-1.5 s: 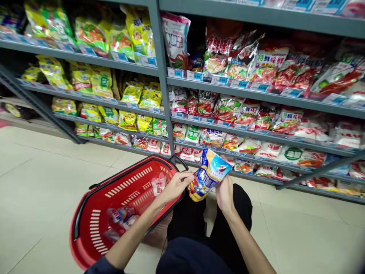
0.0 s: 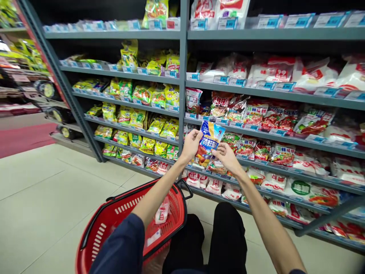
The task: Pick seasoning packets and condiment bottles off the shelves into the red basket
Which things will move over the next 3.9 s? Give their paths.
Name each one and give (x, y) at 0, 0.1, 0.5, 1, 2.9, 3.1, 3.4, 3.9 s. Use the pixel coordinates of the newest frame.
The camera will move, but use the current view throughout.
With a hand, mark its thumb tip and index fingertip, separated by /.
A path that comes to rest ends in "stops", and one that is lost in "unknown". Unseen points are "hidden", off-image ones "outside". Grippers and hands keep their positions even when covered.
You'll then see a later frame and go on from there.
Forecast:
blue and orange seasoning packet: (209, 142) (208, 137) (216, 122) (208, 106) (201, 104) (197, 104) (203, 106) (203, 106)
white and magenta seasoning packet: (193, 101) (193, 101) (193, 96) (195, 98) (167, 128) (164, 129) (168, 133) (188, 158)
left hand: (204, 132)/(202, 137) (205, 127)/(203, 133) (198, 111)/(199, 103) (196, 107)/(193, 101) (166, 133)/(162, 134) (165, 132)/(161, 134) (168, 138)/(163, 138) (183, 156)/(186, 157)
right hand: (211, 149)/(217, 145) (209, 146)/(216, 142) (217, 123)/(223, 121) (211, 105)/(216, 101) (197, 113)/(199, 109) (194, 108)/(197, 104) (177, 137)/(177, 135) (190, 162)/(190, 161)

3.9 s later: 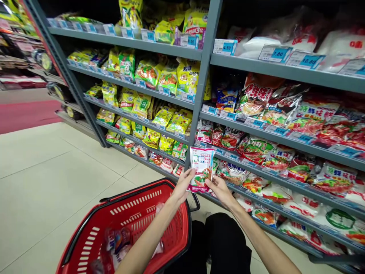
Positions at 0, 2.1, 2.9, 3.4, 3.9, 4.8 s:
white and magenta seasoning packet: (201, 169) (208, 135) (204, 133) stops
white 99 MSG packet with green stripe: (163, 212) (163, 212) (163, 212) (163, 212) (161, 212) (233, 241)
left hand: (196, 169)/(198, 168) (204, 127)/(207, 117) (171, 194)/(173, 187) (152, 227)/(148, 231) (168, 210)/(164, 215) (238, 261)/(234, 248)

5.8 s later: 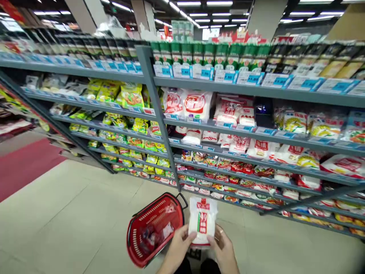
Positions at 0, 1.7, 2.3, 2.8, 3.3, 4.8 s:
white 99 MSG packet with green stripe: (202, 221) (177, 127) hidden hidden hidden (177, 131)
clear MSG packet with red lettering: (168, 230) (168, 230) (168, 230) (168, 230) (167, 231) (168, 193)
left hand: (197, 229)/(200, 228) (178, 127)/(173, 122) (150, 267)/(151, 270) (140, 272)/outside (142, 270)/outside (151, 191)/(154, 201)
right hand: (207, 235)/(206, 223) (177, 131)/(178, 129) (168, 220)/(169, 219) (165, 210)/(164, 208) (158, 236)/(158, 234) (179, 179)/(180, 185)

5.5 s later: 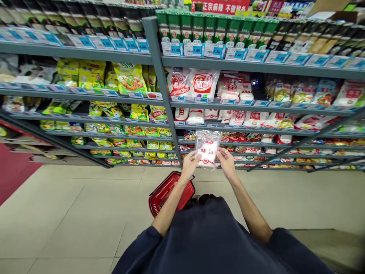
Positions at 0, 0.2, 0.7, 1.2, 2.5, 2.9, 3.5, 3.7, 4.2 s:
clear MSG packet with red lettering: (207, 149) (211, 145) (218, 137) (212, 122) (226, 114) (215, 113) (211, 114) (213, 115) (220, 148)
left hand: (202, 156)/(201, 154) (207, 152)/(206, 149) (218, 140)/(216, 138) (211, 118)/(212, 116) (217, 210)/(220, 210) (219, 211)/(221, 211) (218, 210)/(221, 210) (218, 209)/(220, 210) (211, 177)/(212, 178)
right hand: (216, 154)/(217, 151) (218, 157)/(218, 153) (228, 144)/(226, 140) (218, 121)/(218, 118) (224, 121)/(228, 120) (216, 119)/(218, 118) (214, 121)/(215, 120) (216, 120)/(218, 119) (227, 151)/(226, 149)

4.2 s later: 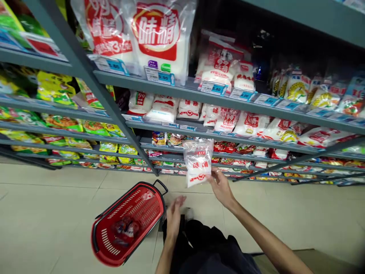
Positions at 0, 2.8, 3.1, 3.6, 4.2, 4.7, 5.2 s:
clear MSG packet with red lettering: (148, 196) (148, 196) (148, 196) (145, 195) (134, 193) (196, 132) (193, 116)
left hand: (179, 206)/(183, 205) (140, 217)/(138, 219) unknown
right hand: (206, 172)/(205, 168) (193, 244)/(198, 232) (181, 237)/(188, 220) (181, 236)/(187, 221) (147, 191)/(150, 181) (204, 132)/(202, 133) (197, 113)/(202, 117)

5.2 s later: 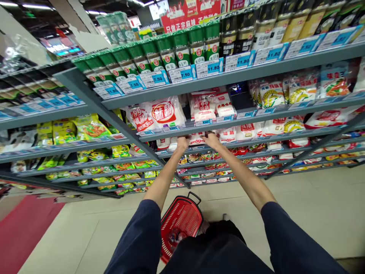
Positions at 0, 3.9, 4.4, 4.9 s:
left hand: (190, 138)/(191, 138) (174, 227)/(174, 229) unknown

